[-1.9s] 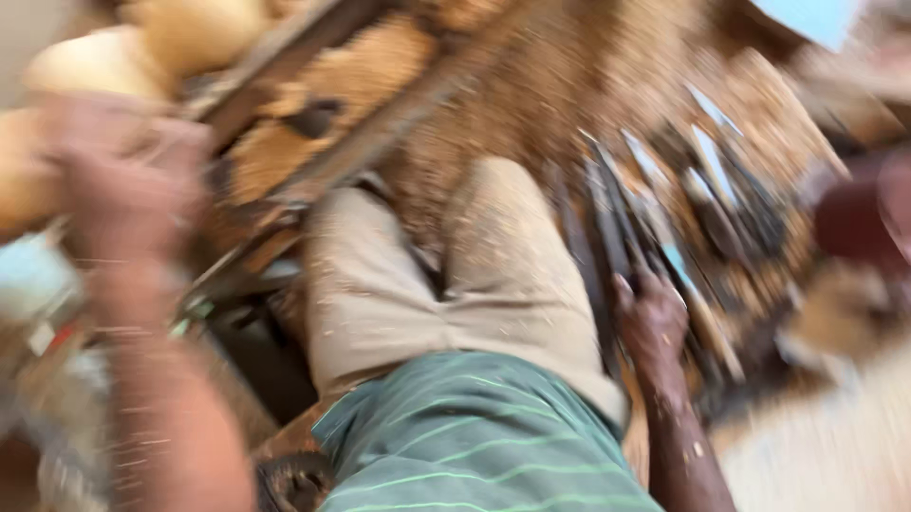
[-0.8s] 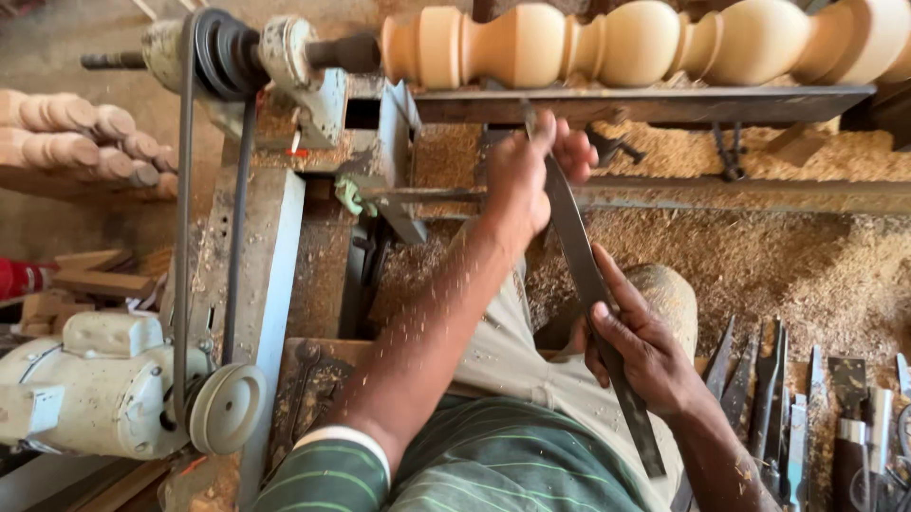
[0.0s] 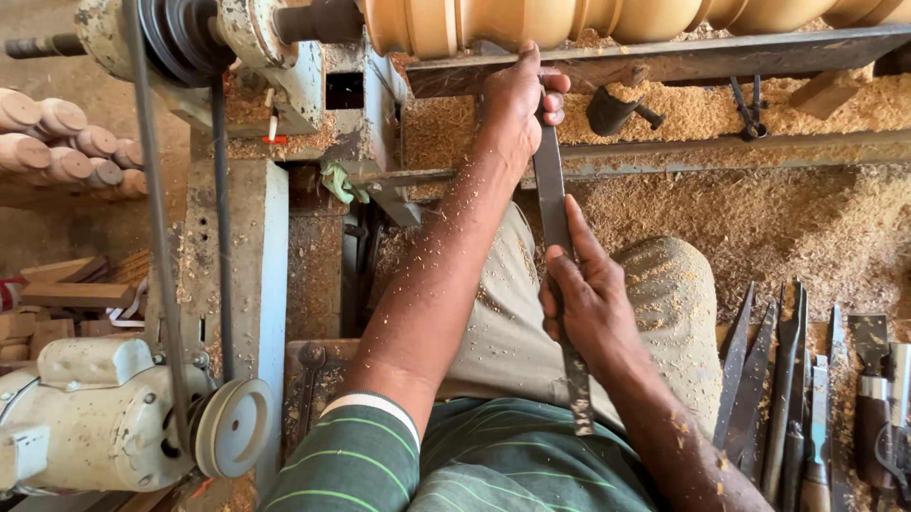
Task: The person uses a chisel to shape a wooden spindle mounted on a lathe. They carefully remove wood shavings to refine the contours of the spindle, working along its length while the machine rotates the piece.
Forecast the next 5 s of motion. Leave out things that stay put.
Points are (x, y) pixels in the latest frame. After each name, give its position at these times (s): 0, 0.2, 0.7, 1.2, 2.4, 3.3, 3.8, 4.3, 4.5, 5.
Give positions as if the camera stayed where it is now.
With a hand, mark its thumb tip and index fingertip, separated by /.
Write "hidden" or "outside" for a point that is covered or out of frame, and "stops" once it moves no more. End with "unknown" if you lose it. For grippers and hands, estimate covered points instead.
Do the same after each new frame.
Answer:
long flat steel chisel: (557, 235) (565, 229) (591, 227) (545, 220) (591, 214) (546, 221) (542, 229) (580, 214) stops
left hand: (530, 44)/(552, 72) (518, 41)/(546, 69) (506, 46)/(532, 61) (525, 39)/(538, 52) (500, 48)/(525, 60) (524, 48)/(543, 62) (535, 56)/(552, 70) (508, 50)/(528, 65) (503, 52)/(521, 59) (498, 53)/(525, 63)
right hand: (553, 252)/(572, 201) (565, 250)/(577, 196) (593, 240)/(593, 186) (541, 254)/(562, 198) (593, 227)/(589, 176) (542, 249)/(562, 195) (532, 252)/(555, 198) (576, 226)/(576, 178) stops

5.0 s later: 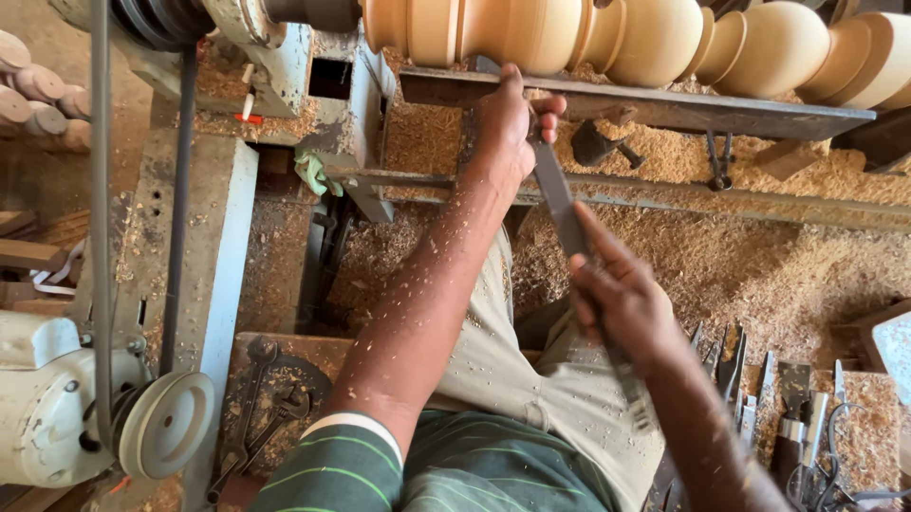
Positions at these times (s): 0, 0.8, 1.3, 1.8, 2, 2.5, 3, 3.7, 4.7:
long flat steel chisel: (572, 239) (559, 245) (568, 241) (576, 237) (571, 232) (534, 250) (554, 249) (569, 233) (536, 243)
left hand: (508, 65)/(533, 80) (511, 63)/(529, 78) (501, 63)/(522, 72) (495, 53)/(523, 70) (501, 48)/(533, 69) (520, 55)/(532, 75) (501, 51)/(520, 70) (484, 49)/(510, 74) (486, 51)/(509, 74)
right hand: (571, 260)/(578, 206) (556, 266)/(567, 211) (567, 255)/(570, 203) (577, 251)/(576, 198) (572, 249)/(574, 195) (528, 272)/(552, 217) (551, 265)/(563, 207) (568, 250)/(568, 191) (535, 261)/(547, 206)

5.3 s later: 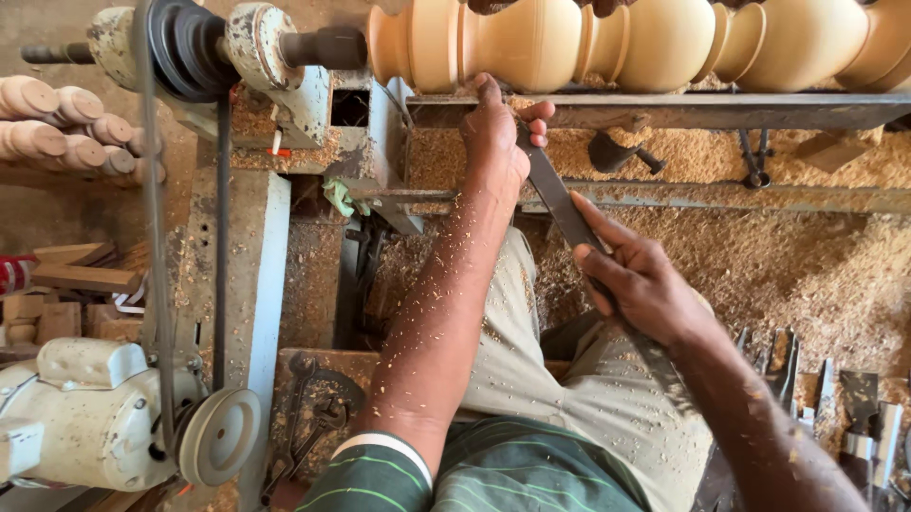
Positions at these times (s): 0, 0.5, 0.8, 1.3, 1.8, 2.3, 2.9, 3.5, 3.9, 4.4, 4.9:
long flat steel chisel: (581, 238) (523, 245) (506, 247) (559, 245) (558, 243) (587, 238) (591, 236) (585, 239) (575, 246) (540, 263) (490, 247)
left hand: (482, 72)/(510, 86) (491, 66)/(499, 69) (442, 62)/(463, 83) (514, 64)/(547, 90) (484, 63)/(500, 72) (482, 68)/(505, 81) (480, 71)/(504, 85) (477, 70)/(501, 85) (480, 66)/(501, 80) (510, 72)/(518, 73) (523, 69)/(529, 78)
right hand: (579, 253)/(578, 197) (516, 263)/(533, 207) (505, 262)/(512, 204) (559, 265)/(574, 210) (556, 260)/(564, 203) (583, 247)/(580, 189) (585, 241)/(575, 188) (581, 241)/(574, 188) (570, 251)/(570, 195) (533, 266)/(552, 211) (470, 265)/(511, 215)

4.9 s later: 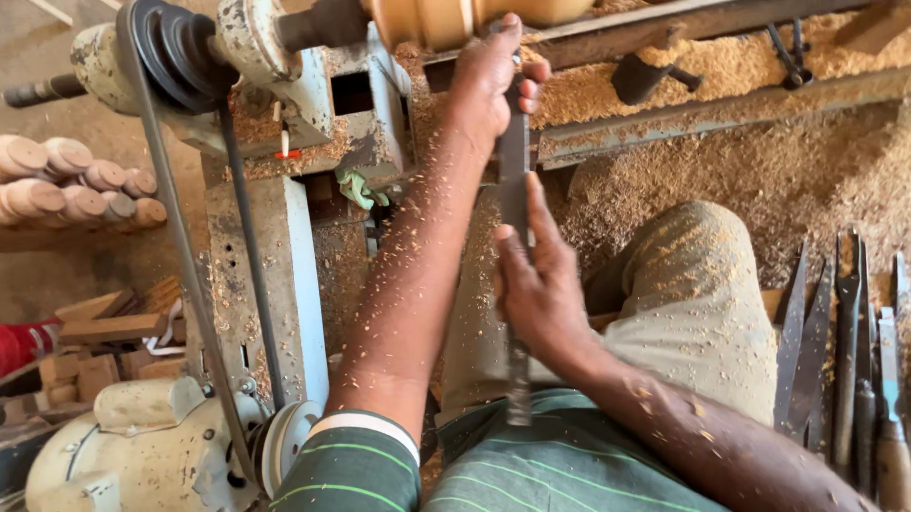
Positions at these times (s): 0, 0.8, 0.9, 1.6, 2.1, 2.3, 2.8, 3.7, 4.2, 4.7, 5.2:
long flat steel chisel: (514, 216) (595, 195) (606, 193) (620, 190) (584, 218) (550, 221) (566, 212) (607, 199) (608, 199) (627, 177) (635, 172)
left hand: (514, 18)/(520, 29) (471, 20)/(492, 35) (465, 22)/(494, 40) (467, 25)/(495, 39) (486, 26)/(497, 32) (504, 25)/(511, 28) (485, 20)/(499, 26) (512, 22)/(537, 33) (527, 21)/(554, 36) (505, 20)/(535, 32) (491, 24)/(527, 43)
right hand: (502, 239)/(534, 178) (588, 205)/(583, 144) (596, 198)/(587, 138) (617, 188)/(599, 134) (584, 215)/(583, 157) (549, 227)/(562, 166) (554, 216)/(567, 160) (602, 212)/(605, 152) (600, 215)/(607, 155) (621, 189)/(610, 137) (633, 182)/(617, 130)

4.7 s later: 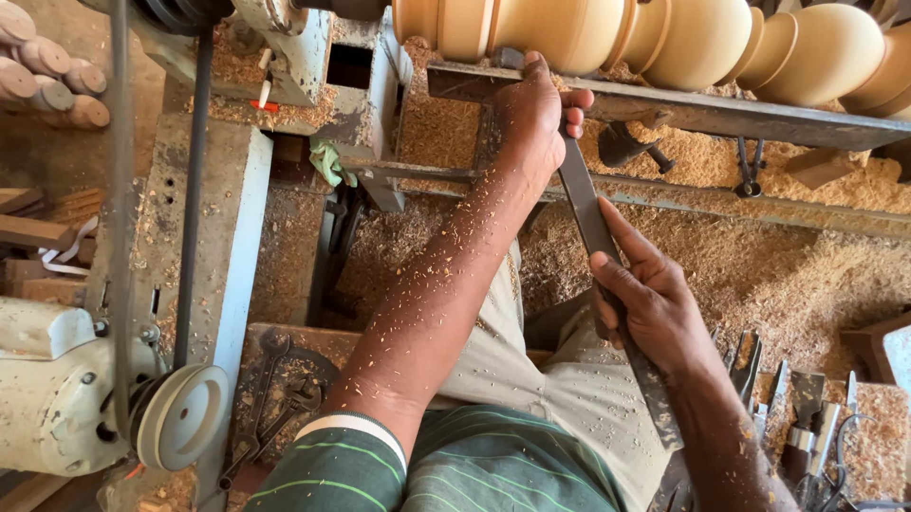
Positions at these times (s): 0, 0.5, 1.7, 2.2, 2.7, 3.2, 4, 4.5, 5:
long flat steel chisel: (599, 245) (608, 242) (546, 242) (582, 237) (580, 243) (581, 244) (546, 258) (527, 255) (556, 246)
left hand: (532, 52)/(556, 74) (517, 51)/(546, 82) (501, 52)/(523, 75) (488, 56)/(514, 78) (487, 56)/(509, 74) (487, 56)/(511, 79) (498, 51)/(509, 60) (525, 52)/(536, 66) (501, 50)/(516, 64)
right hand: (594, 259)/(598, 203) (607, 255)/(605, 199) (549, 270)/(565, 216) (584, 256)/(581, 198) (581, 255)/(578, 198) (585, 255)/(579, 200) (549, 272)/(561, 210) (522, 273)/(549, 217) (550, 262)/(562, 205)

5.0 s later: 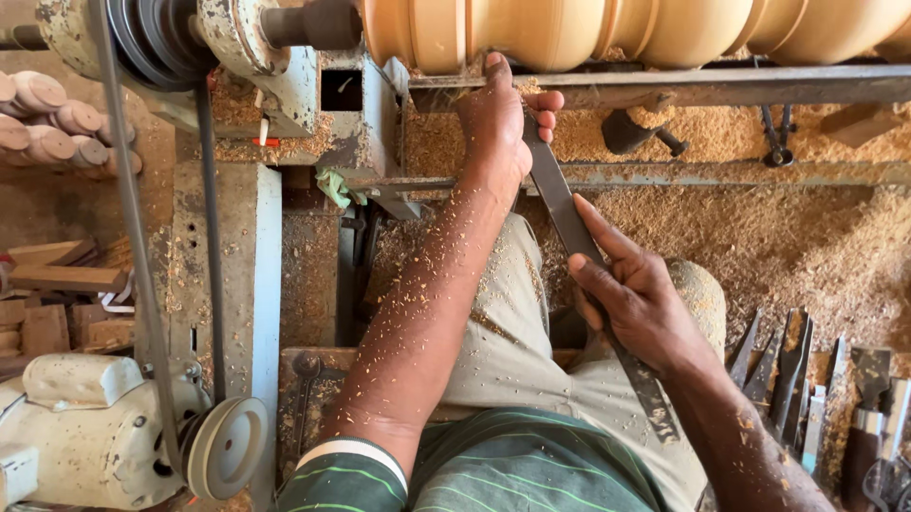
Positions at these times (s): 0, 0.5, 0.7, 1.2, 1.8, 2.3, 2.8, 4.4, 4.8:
long flat steel chisel: (579, 242) (604, 229) (597, 231) (550, 256) (530, 253) (574, 242) (608, 223) (732, 473) outside
left hand: (494, 54)/(512, 64) (476, 64)/(506, 82) (475, 64)/(507, 87) (504, 44)/(521, 56) (541, 52)/(559, 67) (526, 41)/(548, 61) (506, 35)/(537, 56) (661, 66)/(635, 59) (631, 51)/(612, 45)
right hand: (574, 262)/(578, 201) (596, 244)/(592, 184) (595, 245)/(588, 189) (541, 266)/(556, 202) (507, 266)/(543, 210) (552, 251)/(569, 192) (599, 237)/(599, 176) (749, 475)/(745, 493) outside

